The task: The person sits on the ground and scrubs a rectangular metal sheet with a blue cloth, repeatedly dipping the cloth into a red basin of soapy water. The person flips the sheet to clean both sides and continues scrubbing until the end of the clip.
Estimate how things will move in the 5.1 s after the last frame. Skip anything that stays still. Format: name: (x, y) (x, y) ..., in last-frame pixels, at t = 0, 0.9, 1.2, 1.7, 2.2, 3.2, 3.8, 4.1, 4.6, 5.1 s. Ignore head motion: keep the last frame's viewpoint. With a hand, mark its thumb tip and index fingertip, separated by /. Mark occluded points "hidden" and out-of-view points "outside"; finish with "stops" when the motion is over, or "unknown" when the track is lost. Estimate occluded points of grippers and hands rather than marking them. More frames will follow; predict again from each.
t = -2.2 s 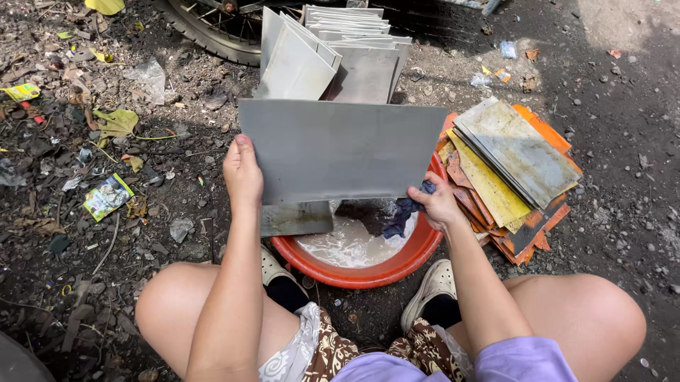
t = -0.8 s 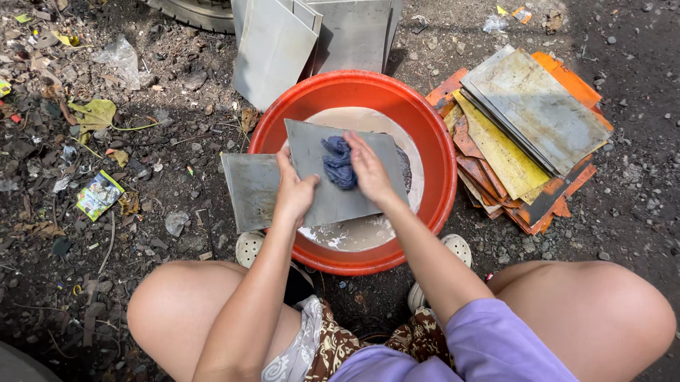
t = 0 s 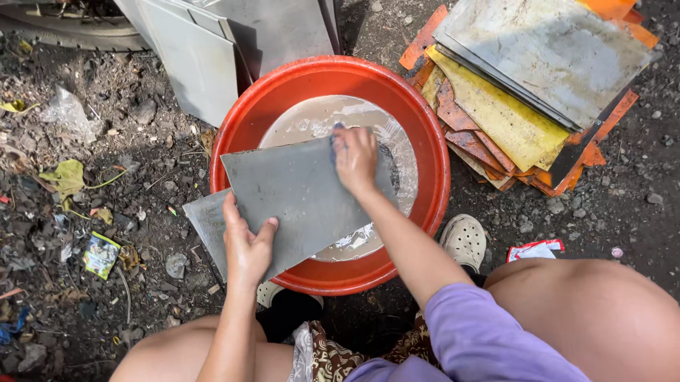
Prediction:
clean gray metal sheet: (305, 202) (310, 198) (305, 202) (304, 202) (172, 205) (147, 77) (176, 84) stops
stained gray metal sheet: (207, 228) (207, 228) (207, 228) (207, 228) (207, 228) (207, 228) (201, 226) (188, 247) (202, 250) (198, 256)
blue cloth: (338, 143) (293, 203) (387, 180) (392, 192) (375, 207) (388, 201) (382, 197) stops
left hand: (271, 221)/(231, 194) (269, 214)/(239, 184) (267, 215)/(237, 187) (250, 207)/(247, 194) (138, 206)/(135, 194) (193, 57)/(179, 59) (198, 214)/(206, 223) (219, 233)/(206, 232) (241, 255)/(224, 256) (243, 262)/(223, 262)
right hand: (341, 136)/(340, 129) (299, 218)/(297, 204) (382, 184)/(381, 175) (394, 192)/(396, 182) (371, 193)/(382, 184) (385, 192)/(408, 185) (377, 187)/(400, 177) (374, 191)/(395, 178) (375, 187)/(396, 176) (373, 185)/(392, 173)

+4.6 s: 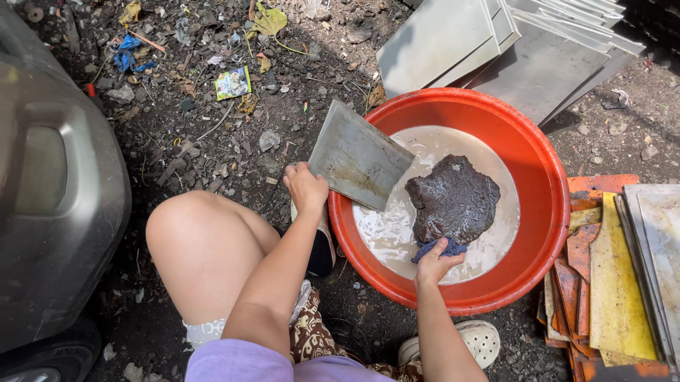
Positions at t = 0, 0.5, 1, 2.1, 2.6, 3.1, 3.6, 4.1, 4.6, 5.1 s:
stained gray metal sheet: (359, 156) (357, 159) (358, 161) (533, 114) (398, 176) (489, 173) (598, 174) (600, 193) (635, 161) outside
blue cloth: (438, 250) (438, 248) (439, 246) (382, 251) (475, 214) (400, 140) (388, 161) (409, 163) (421, 126) (435, 118)
left hand: (317, 178)/(306, 166) (314, 184)/(303, 169) (320, 182)/(306, 172) (310, 117)/(312, 119) (373, 139)/(379, 138) (376, 153)/(379, 138) (374, 153)/(371, 143) (379, 155)/(376, 139) (386, 156)/(380, 135) (385, 160)/(376, 141)
right hand: (444, 240)/(463, 250) (445, 237)/(463, 245) (445, 234)/(464, 243) (385, 251)/(387, 240) (488, 227)/(488, 198) (381, 164)/(396, 144) (381, 189)/(390, 170) (401, 186)/(413, 172) (417, 150)/(428, 135) (418, 142)/(431, 126)

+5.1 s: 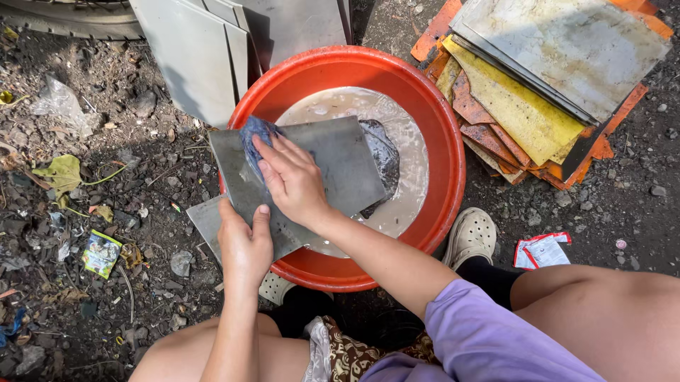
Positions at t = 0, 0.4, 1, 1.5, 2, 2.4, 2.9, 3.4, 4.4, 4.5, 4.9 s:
stained gray metal sheet: (297, 180) (287, 189) (295, 193) (296, 195) (293, 196) (293, 192) (292, 192) (290, 186) (302, 184) stops
blue cloth: (257, 141) (356, 139) (355, 133) (372, 121) (340, 137) (371, 164) (364, 163) (371, 178) (360, 114) (366, 121) (353, 138)
right hand: (267, 170)/(262, 149) (357, 154)/(357, 139) (352, 145)/(356, 128) (387, 95)/(380, 90) (340, 134)/(341, 116) (366, 170)/(365, 154) (365, 169)/(362, 155) (373, 183)/(372, 170) (361, 110)/(360, 93) (367, 135)/(367, 121) (358, 151)/(355, 134)

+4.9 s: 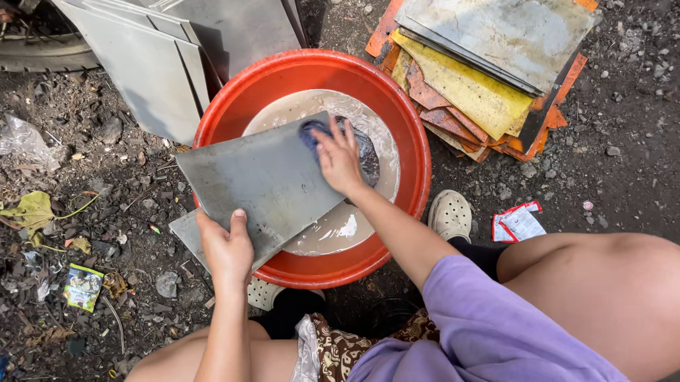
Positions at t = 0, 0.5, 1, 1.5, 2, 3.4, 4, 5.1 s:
stained gray metal sheet: (266, 185) (266, 183) (278, 186) (369, 105) (311, 183) (271, 213) (270, 204) (252, 206)
blue cloth: (314, 134) (333, 162) (296, 195) (371, 184) (360, 172) (326, 136) (384, 169) (366, 229)
left hand: (239, 210)/(210, 197) (237, 213)/(214, 202) (237, 206)/(227, 202) (318, 238)/(299, 193) (271, 223)/(266, 216) (245, 219)/(215, 212) (239, 215)/(208, 205) (219, 217)/(186, 204)
right hand: (321, 145)/(316, 129) (337, 173)/(329, 158) (305, 235)/(296, 193) (370, 136)/(374, 119) (359, 132)/(346, 147) (331, 148)/(326, 131) (393, 160)/(391, 151) (365, 232)/(359, 213)

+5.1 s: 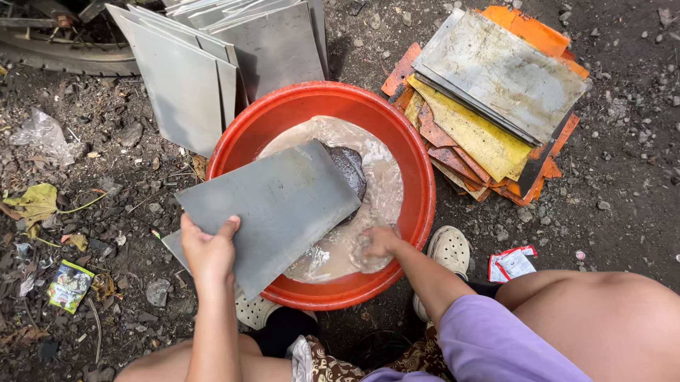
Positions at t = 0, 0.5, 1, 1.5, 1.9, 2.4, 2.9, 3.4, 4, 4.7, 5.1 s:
stained gray metal sheet: (271, 212) (275, 206) (265, 208) (272, 201) (273, 207) (278, 205) (280, 204) (281, 195) (280, 194) (279, 201) (279, 216)
blue cloth: (367, 250) (266, 216) (326, 158) (328, 171) (322, 149) (317, 136) (263, 233) (313, 172) (324, 96) (371, 236) (370, 238)
left hand: (238, 218)/(208, 202) (213, 199)/(208, 191) (230, 204)/(204, 195) (233, 204)/(206, 195) (235, 205)/(210, 196) (236, 200)/(212, 190) (230, 205)/(200, 194) (223, 190)/(183, 185) (237, 223)/(228, 217) (230, 211)/(223, 210) (196, 219)/(212, 204)
right hand: (365, 253)/(361, 235) (277, 223)/(261, 196) (328, 179)/(324, 160) (336, 196)/(326, 176) (324, 161)/(318, 144) (321, 146)/(314, 126) (262, 280)/(256, 232) (346, 201)/(326, 190) (328, 114)/(326, 97) (366, 243)/(372, 235) (368, 213)/(366, 229)

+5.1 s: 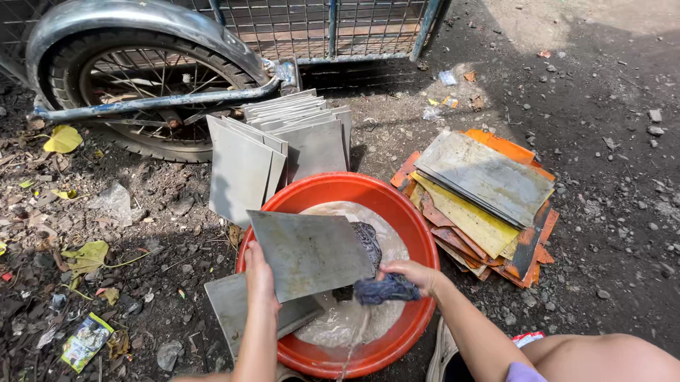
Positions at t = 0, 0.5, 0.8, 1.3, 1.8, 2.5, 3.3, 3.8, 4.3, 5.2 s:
stained gray metal sheet: (311, 253) (316, 238) (304, 249) (307, 257) (309, 252) (318, 238) (324, 239) (314, 246) (314, 248) (322, 243)
blue cloth: (385, 289) (294, 219) (352, 235) (358, 247) (369, 250) (357, 229) (310, 198) (372, 229) (318, 246) (355, 213)
left hand: (250, 242)/(261, 238) (274, 232)/(276, 224) (282, 252)/(261, 233) (287, 259)/(267, 237) (286, 256)/(269, 236) (294, 240)/(269, 208) (295, 243)/(269, 213) (288, 252)/(264, 227) (287, 253)/(260, 223) (296, 251)/(270, 218)
right hand: (384, 266)/(382, 280) (288, 243)/(279, 228) (344, 236)/(343, 225) (356, 252)/(355, 235) (369, 260)/(366, 250) (353, 228)/(357, 217) (314, 206)/(312, 198) (375, 241)/(372, 234) (325, 256)/(322, 244) (340, 226)/(348, 213)

